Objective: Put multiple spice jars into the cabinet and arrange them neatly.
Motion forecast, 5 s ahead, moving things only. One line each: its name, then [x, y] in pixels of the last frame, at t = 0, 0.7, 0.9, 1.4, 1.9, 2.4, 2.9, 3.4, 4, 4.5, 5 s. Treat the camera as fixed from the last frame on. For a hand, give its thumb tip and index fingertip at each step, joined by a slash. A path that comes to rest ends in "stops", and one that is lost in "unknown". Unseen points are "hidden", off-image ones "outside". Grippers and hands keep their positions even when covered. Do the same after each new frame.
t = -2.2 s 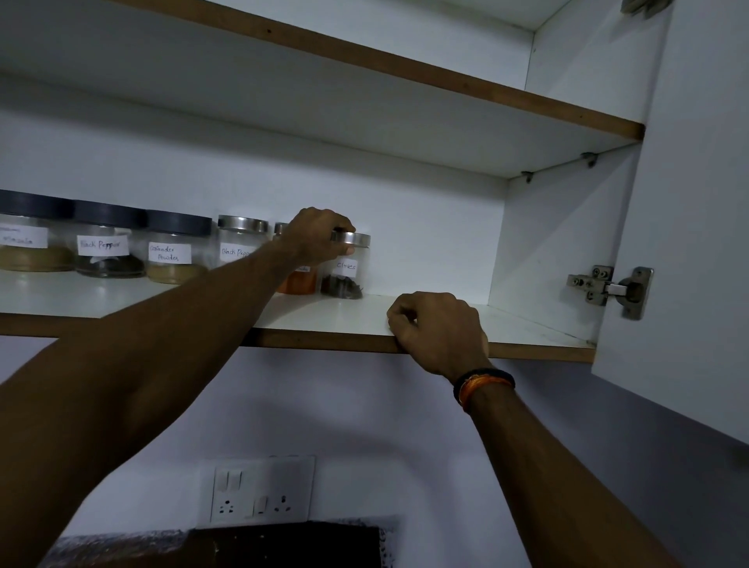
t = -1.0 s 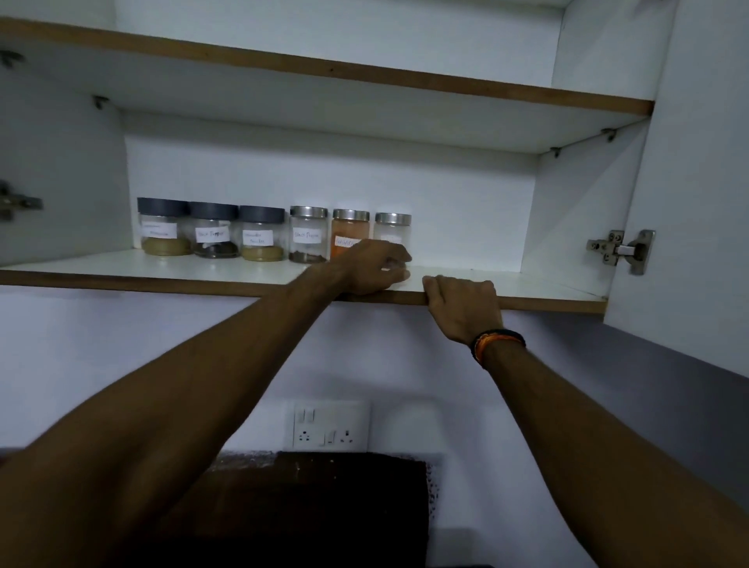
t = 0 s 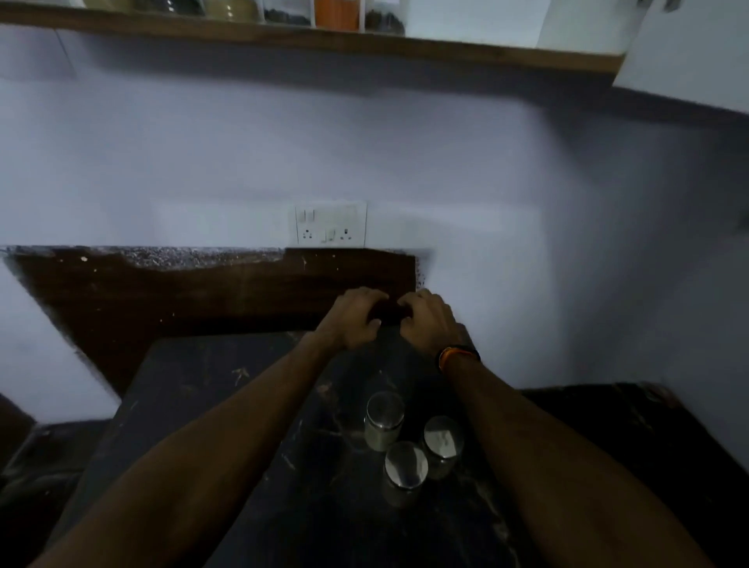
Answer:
steel-lidded jar of brown spice: [405, 472] [398, 477] [395, 477] [360, 464] [320, 420] [321, 384] [336, 354] [338, 246] [379, 54] outside outside
left hand: [379, 323]/[383, 296] [381, 448]/[384, 432] [377, 455]/[384, 439] [334, 443]/[342, 444] [300, 415]/[326, 428] [335, 417]/[331, 386] [344, 379]/[327, 342] [341, 281]/[333, 243] [380, 108]/[367, 59] outside outside
right hand: [408, 322]/[401, 306] [391, 458]/[406, 455] [376, 483]/[403, 457] [362, 469]/[367, 429] [338, 427]/[330, 371] [327, 360]/[345, 339] [346, 323]/[345, 316] [352, 215]/[347, 213] [402, 8]/[393, 10] outside outside

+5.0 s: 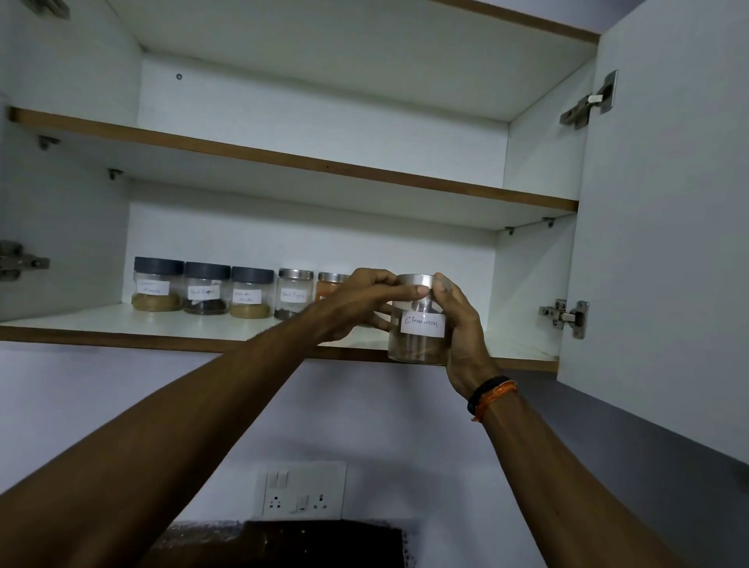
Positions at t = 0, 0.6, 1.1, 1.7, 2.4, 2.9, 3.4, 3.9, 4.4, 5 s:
steel-lidded jar of brown spice: [420, 319] [425, 310] [413, 315] [407, 309] stops
left hand: [423, 292]/[414, 293] [433, 286]/[423, 281] [422, 296]/[414, 283] [415, 292]/[414, 279] [412, 291]/[411, 283] [412, 289]/[411, 278] [422, 313]/[421, 287] [432, 367]/[427, 342] [423, 470]/[421, 422] outside
right hand: [434, 284]/[431, 278] [466, 281]/[442, 279] [454, 332]/[454, 356] [458, 333]/[457, 351] [458, 334]/[455, 349] [458, 334]/[455, 350] [454, 336]/[460, 354] [446, 362]/[446, 354] [442, 473]/[442, 425] outside

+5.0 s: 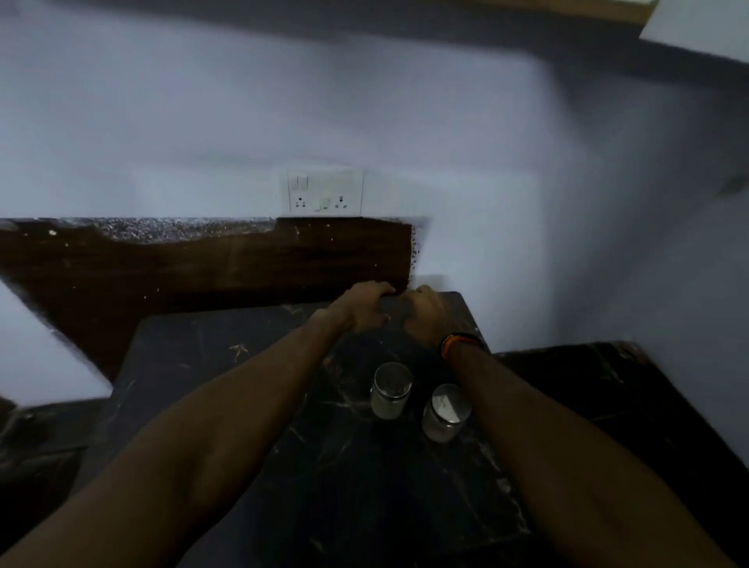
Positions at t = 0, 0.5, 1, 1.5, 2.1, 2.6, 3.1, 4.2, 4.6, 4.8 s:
steel-lidded jar of green fennel: [391, 390] [383, 391] [385, 392] [372, 356] [384, 283] [414, 232] [456, 124] outside outside outside
left hand: [389, 318]/[392, 293] [364, 374]/[369, 353] [363, 368]/[364, 353] [343, 350]/[361, 363] [368, 296]/[376, 294] [412, 254]/[403, 236] [444, 153]/[439, 136] outside outside outside
right hand: [400, 312]/[402, 301] [373, 388]/[390, 361] [370, 397]/[389, 364] [386, 363]/[373, 322] [393, 270]/[390, 245] [424, 197]/[414, 190] [475, 78]/[464, 70] outside outside outside

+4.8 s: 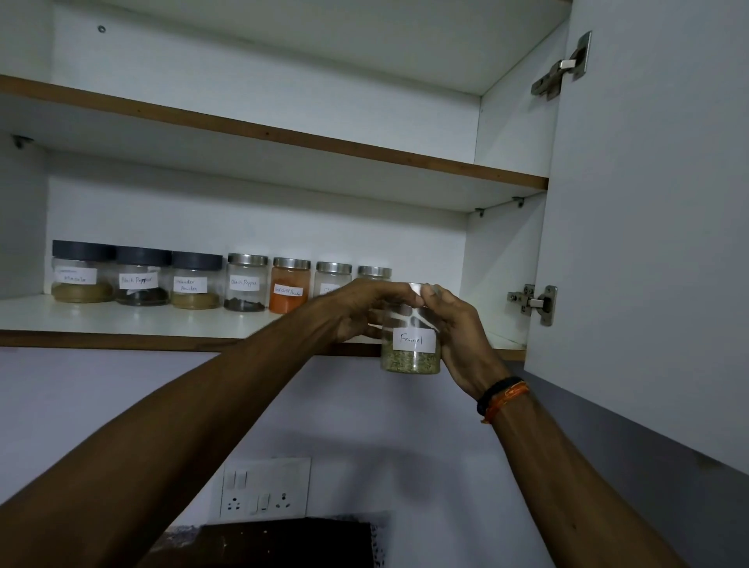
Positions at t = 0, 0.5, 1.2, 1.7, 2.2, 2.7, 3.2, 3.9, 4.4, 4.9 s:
steel-lidded jar of green fennel: [411, 330] [413, 298] [417, 303] [409, 298] stops
left hand: [418, 304]/[416, 303] [422, 277]/[413, 272] [429, 286]/[422, 271] [418, 282]/[414, 270] [412, 282]/[411, 273] [412, 280]/[414, 265] [425, 306]/[427, 294] [426, 405]/[432, 359] outside/[404, 532] outside
right hand: [423, 287]/[410, 299] [459, 306]/[453, 323] [454, 323]/[452, 338] [456, 325]/[454, 344] [457, 325]/[455, 344] [457, 324]/[455, 342] [459, 330]/[457, 346] [437, 399]/[445, 357] outside/[424, 543] outside

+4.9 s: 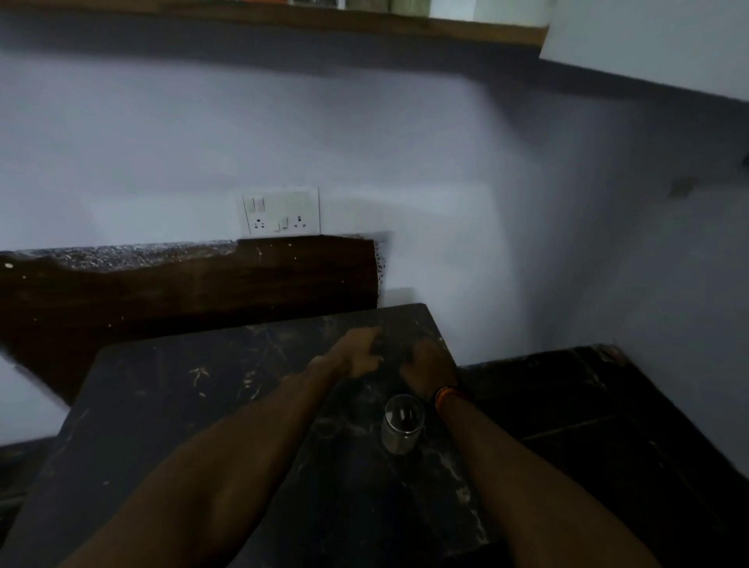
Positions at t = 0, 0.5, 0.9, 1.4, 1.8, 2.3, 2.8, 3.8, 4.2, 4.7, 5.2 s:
steel-lidded jar labelled cinnamon: [401, 424] [396, 424] [395, 419] [355, 387] [345, 348] [358, 300] [386, 199] [446, 22] outside outside outside
left hand: [382, 359]/[385, 337] [368, 410]/[375, 391] [365, 421]/[373, 401] [325, 381]/[342, 393] [326, 355]/[340, 358] [353, 325]/[352, 307] [370, 182]/[376, 201] outside outside outside outside
right hand: [401, 361]/[400, 356] [383, 430]/[402, 401] [377, 428]/[403, 391] [358, 389]/[373, 347] [355, 334]/[366, 313] [366, 276]/[371, 268] [397, 171]/[397, 160] outside outside outside outside/[489, 32]

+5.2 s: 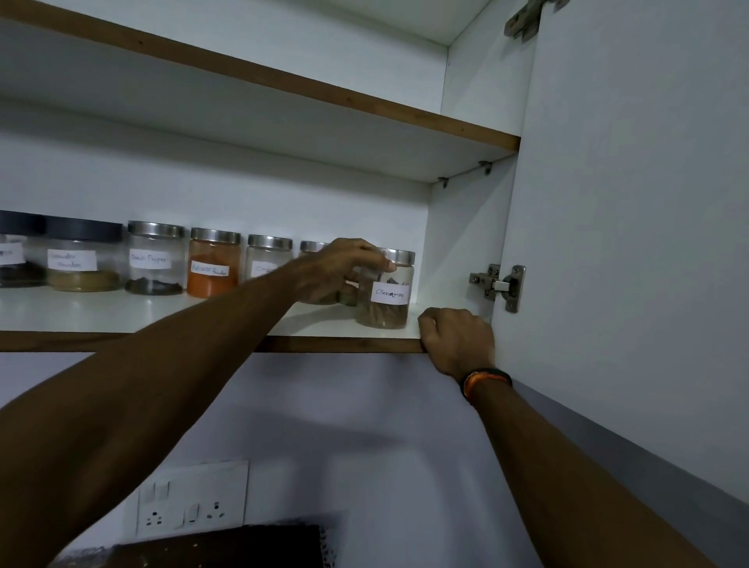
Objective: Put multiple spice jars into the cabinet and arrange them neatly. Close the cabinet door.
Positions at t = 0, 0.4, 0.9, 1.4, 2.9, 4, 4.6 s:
steel-lidded jar labelled cinnamon: [385, 289] [398, 285] [402, 283] [402, 282] [407, 282] hidden hidden
left hand: [391, 270]/[388, 265] [405, 268]/[405, 251] [405, 267]/[402, 256] [401, 266]/[400, 255] [352, 311]/[357, 283] outside unknown
right hand: [430, 316]/[430, 334] [433, 315]/[429, 323] [432, 315]/[428, 331] [433, 315]/[428, 332] [424, 324]/[427, 341] outside unknown

